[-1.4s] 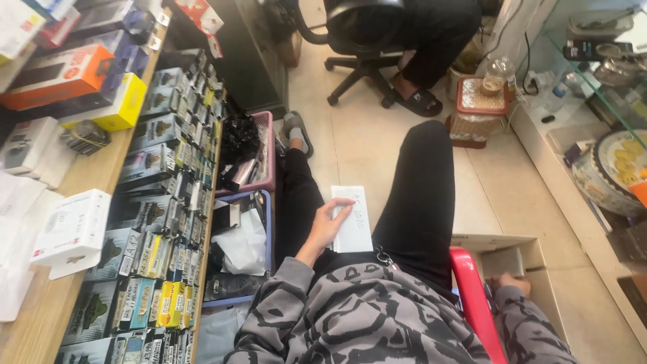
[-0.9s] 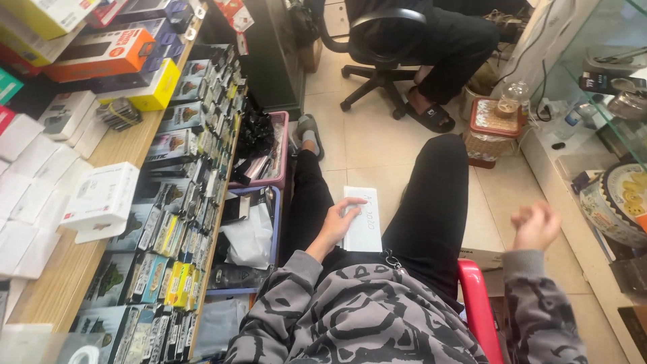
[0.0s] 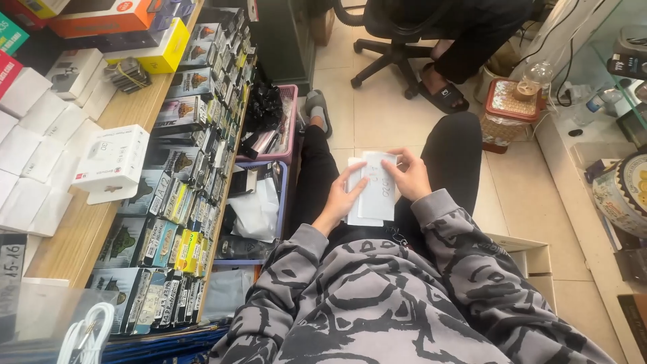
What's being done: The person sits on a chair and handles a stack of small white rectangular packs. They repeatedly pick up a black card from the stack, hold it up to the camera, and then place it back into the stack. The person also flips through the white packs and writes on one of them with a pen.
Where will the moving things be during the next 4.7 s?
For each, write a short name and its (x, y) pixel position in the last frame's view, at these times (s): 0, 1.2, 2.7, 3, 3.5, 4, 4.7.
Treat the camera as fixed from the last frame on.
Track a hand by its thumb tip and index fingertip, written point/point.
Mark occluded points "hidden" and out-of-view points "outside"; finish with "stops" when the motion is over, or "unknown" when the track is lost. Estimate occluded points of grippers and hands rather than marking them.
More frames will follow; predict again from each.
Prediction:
white pack with handwritten label: (378, 186) (376, 184) (376, 183) (392, 164) (392, 176) (375, 191) hidden
left hand: (368, 179)/(365, 163) (379, 186)/(376, 183) (379, 186)/(375, 179) (354, 173)/(363, 164) (354, 174)/(351, 157) (368, 182)/(361, 158) (366, 170)/(362, 167)
right hand: (383, 162)/(387, 152) (389, 152)/(387, 155) (390, 151)/(391, 156) (420, 138)/(415, 141) (410, 142)/(404, 145) (378, 158)/(380, 161) (375, 162)/(366, 167)

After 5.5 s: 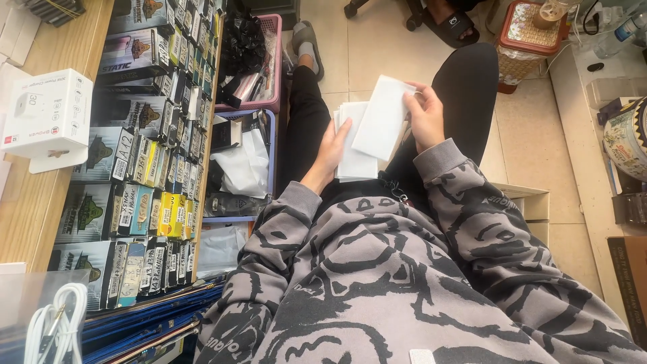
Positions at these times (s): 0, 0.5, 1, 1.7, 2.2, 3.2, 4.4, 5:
stack of white packs: (354, 145) (350, 140) (345, 134) (357, 156) stops
plain white sleeve pack: (383, 117) (392, 124) (396, 123) (390, 114) (386, 117) (377, 121) (379, 130) (382, 115)
left hand: (353, 119)/(352, 112) (353, 119)/(345, 113) (339, 113)/(337, 108) (351, 123)/(356, 112) (354, 125)/(360, 121) (357, 126)/(356, 123) (360, 129)/(361, 123) (349, 121)/(356, 121)
right hand: (406, 94)/(406, 83) (405, 93)/(406, 85) (405, 88)/(399, 93) (409, 89)/(409, 93) (406, 89)/(407, 93) (395, 95)/(399, 89) (391, 96)/(394, 96) (410, 85)/(410, 93)

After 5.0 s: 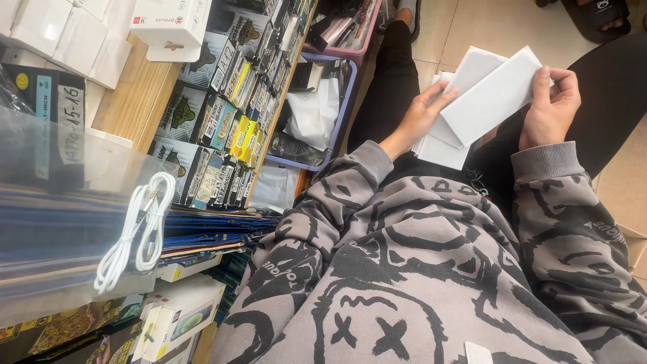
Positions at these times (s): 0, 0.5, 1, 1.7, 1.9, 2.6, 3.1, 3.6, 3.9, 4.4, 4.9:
stack of white packs: (446, 129) (447, 130) (450, 130) (451, 113) (451, 119) (460, 122) (453, 121) (454, 133) stops
plain white sleeve pack: (492, 96) (497, 85) (483, 101) (518, 106) (501, 115) (468, 120) (491, 104) (482, 106) (478, 111) stops
left hand: (454, 92)/(461, 95) (445, 84)/(460, 96) (453, 96)/(464, 92) (444, 92)/(464, 79) (450, 103)/(472, 86) (469, 104)/(469, 103) (463, 99)/(449, 58) (480, 107)/(476, 100) (484, 121)/(479, 109) stops
right hand: (545, 68)/(540, 78) (539, 70)/(550, 68) (517, 76)/(520, 73) (558, 71)/(556, 70) (532, 78)/(535, 72) (493, 86)/(496, 78) (534, 72)/(536, 64) (540, 67)/(526, 69) (516, 77)/(513, 77) (513, 78)/(512, 79) (523, 72)/(520, 74)

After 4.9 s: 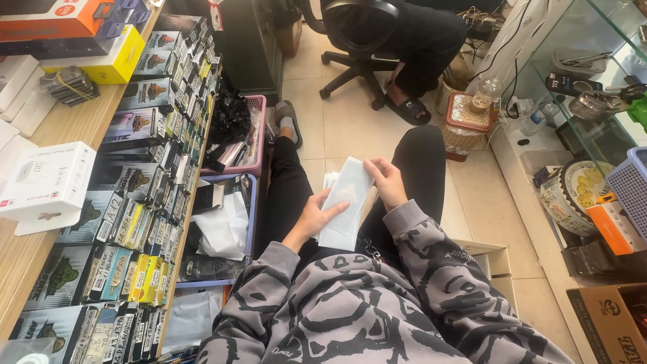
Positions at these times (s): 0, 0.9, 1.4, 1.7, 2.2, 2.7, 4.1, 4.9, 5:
plain white sleeve pack: (348, 195) (349, 192) (342, 185) (336, 181) (337, 188) (332, 183) (338, 189) stops
black card with gold logo: hidden (358, 178) (394, 147) (374, 162) (360, 170) (352, 164) (358, 170) stops
left hand: (351, 204)/(346, 193) (350, 200)/(347, 192) (339, 189)/(336, 185) (328, 182)/(334, 182) (337, 188)/(341, 187) (328, 182)/(336, 182) (335, 186)/(342, 187) stops
right hand: (363, 162)/(363, 164) (366, 159)/(365, 162) (420, 140)/(399, 137) (400, 145)/(391, 140) (374, 155)/(384, 133) (339, 184)/(329, 178) (364, 160)/(361, 140) (350, 173)/(344, 155) (356, 166)/(356, 143)

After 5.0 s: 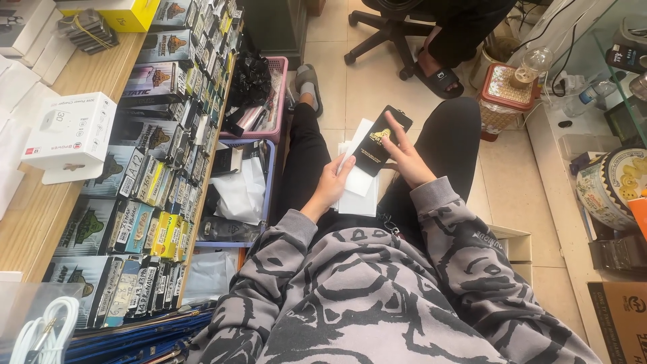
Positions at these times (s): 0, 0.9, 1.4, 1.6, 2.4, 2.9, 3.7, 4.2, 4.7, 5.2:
black card with gold logo: (381, 141) (378, 137) (368, 130) (368, 130) (373, 133) (377, 135) stops
left hand: (357, 157)/(363, 156) (353, 153)/(361, 157) (344, 150)/(352, 152) (344, 150)/(352, 153) (347, 152)/(356, 154) (352, 153)/(360, 156) stops
right hand: (382, 137)/(385, 111) (383, 137)/(381, 119) (362, 159)/(352, 144) (363, 166)/(350, 164) (370, 154)/(363, 134) (370, 152)/(361, 135) (363, 165)/(354, 145) (382, 137)/(381, 114) (364, 160)/(360, 130) (375, 146)/(367, 128)

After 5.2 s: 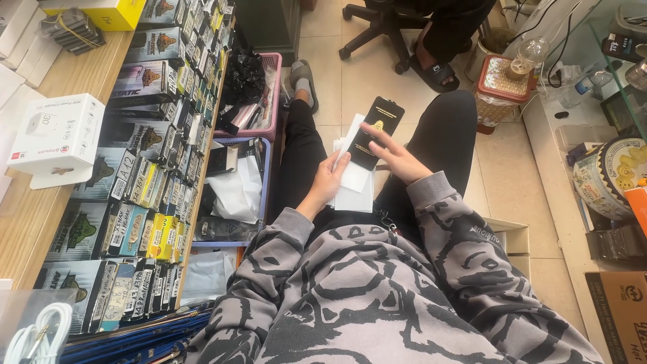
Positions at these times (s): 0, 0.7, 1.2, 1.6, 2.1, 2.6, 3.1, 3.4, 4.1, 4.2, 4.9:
plain white sleeve pack: (355, 154) (349, 149) (356, 154) (357, 155) (353, 174) stops
black card with gold logo: (375, 133) (366, 127) (373, 134) (378, 133) (367, 150) (377, 137) (401, 109) (392, 117) (372, 137) (372, 137) (363, 139)
right hand: (370, 142)/(362, 124) (356, 160)/(346, 149) (392, 123)/(394, 103) (383, 129)/(387, 114) (370, 143)/(371, 132) (381, 129)/(383, 120) (412, 115)/(417, 107) (406, 117)/(407, 108) (379, 135)/(387, 110) (380, 136)/(394, 104) (375, 138)/(373, 127)

